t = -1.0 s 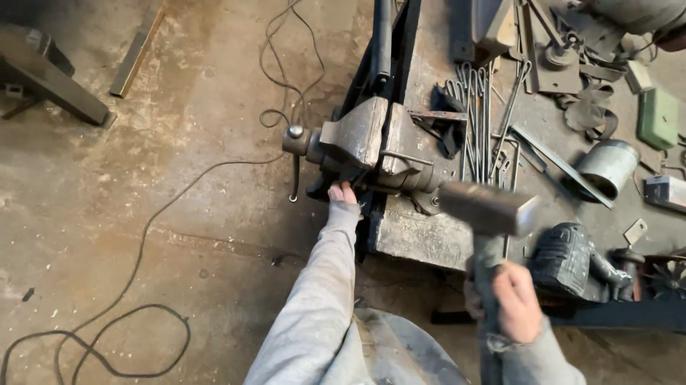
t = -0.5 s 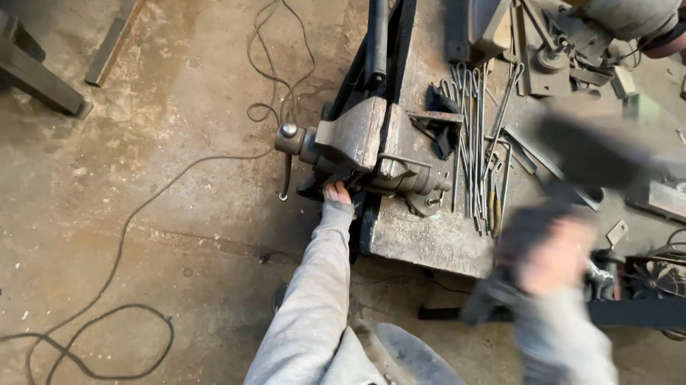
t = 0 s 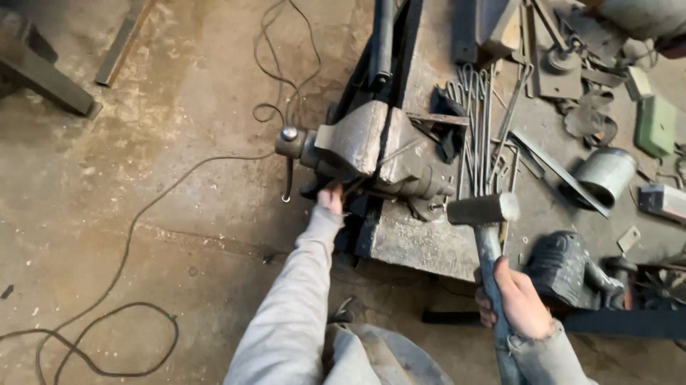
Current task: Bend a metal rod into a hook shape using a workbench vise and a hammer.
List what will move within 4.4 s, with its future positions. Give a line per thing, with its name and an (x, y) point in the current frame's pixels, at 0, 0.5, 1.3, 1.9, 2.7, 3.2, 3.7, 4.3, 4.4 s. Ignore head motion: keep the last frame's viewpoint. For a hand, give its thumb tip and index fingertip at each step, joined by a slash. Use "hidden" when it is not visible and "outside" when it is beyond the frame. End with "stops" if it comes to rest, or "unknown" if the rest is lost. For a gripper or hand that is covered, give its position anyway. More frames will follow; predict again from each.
small sledge hammer: (488, 244) (469, 257) (469, 275) (473, 276) (485, 271) (524, 245) (449, 231) (545, 207) (462, 197)
left hand: (339, 194)/(339, 185) (342, 193)/(345, 199) (354, 192)/(352, 191) (359, 194)/(356, 194) (355, 186)/(355, 191) (354, 189)/(352, 196) (359, 183)/(356, 188) (345, 183)/(343, 187) (346, 184)/(345, 187)
right hand: (500, 255)/(481, 284) (479, 275)/(465, 293) (476, 296)/(469, 316) (477, 298)/(468, 312) (487, 301)/(482, 313) (530, 285)/(514, 294) (462, 240)/(447, 266) (527, 224)/(500, 240) (471, 223)/(465, 242)

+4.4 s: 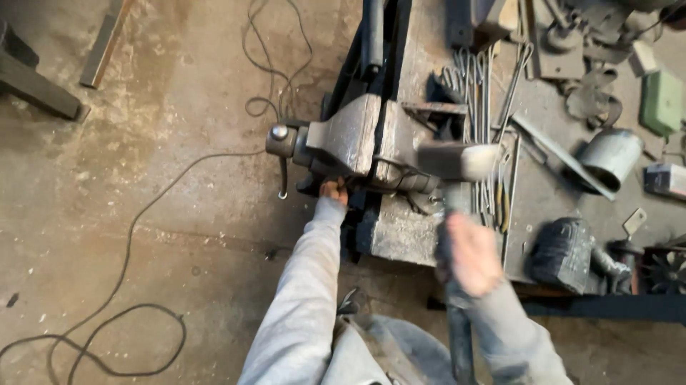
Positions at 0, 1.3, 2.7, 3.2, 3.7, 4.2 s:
small sledge hammer: (458, 203) (511, 222) (454, 262) (459, 275) (454, 222) (476, 220)
bent metal rod: (371, 167) (366, 184) (360, 169) (360, 158) stops
left hand: (342, 189)/(341, 193) (326, 205)/(319, 208) (332, 203)/(326, 197) (330, 195)/(329, 191) (328, 210)/(326, 197) (326, 208)/(324, 198)
right hand: (468, 231)/(463, 250) (515, 246)/(493, 264) (450, 285)/(446, 303) (455, 302)/(450, 315) (467, 236)/(445, 260) (493, 233)/(463, 258)

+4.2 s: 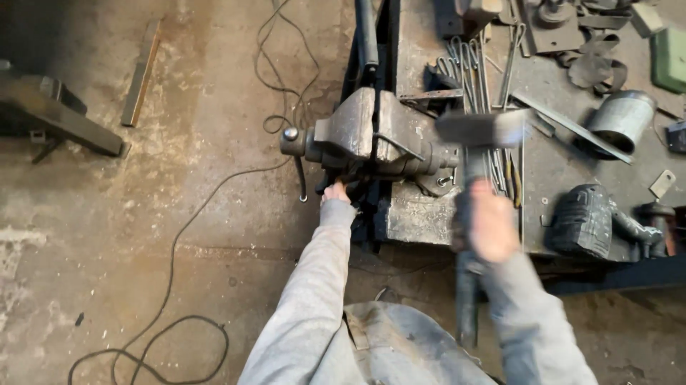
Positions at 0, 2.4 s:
bent metal rod: (372, 147) (388, 216)
left hand: (344, 192)/(341, 183) (347, 266)/(346, 265)

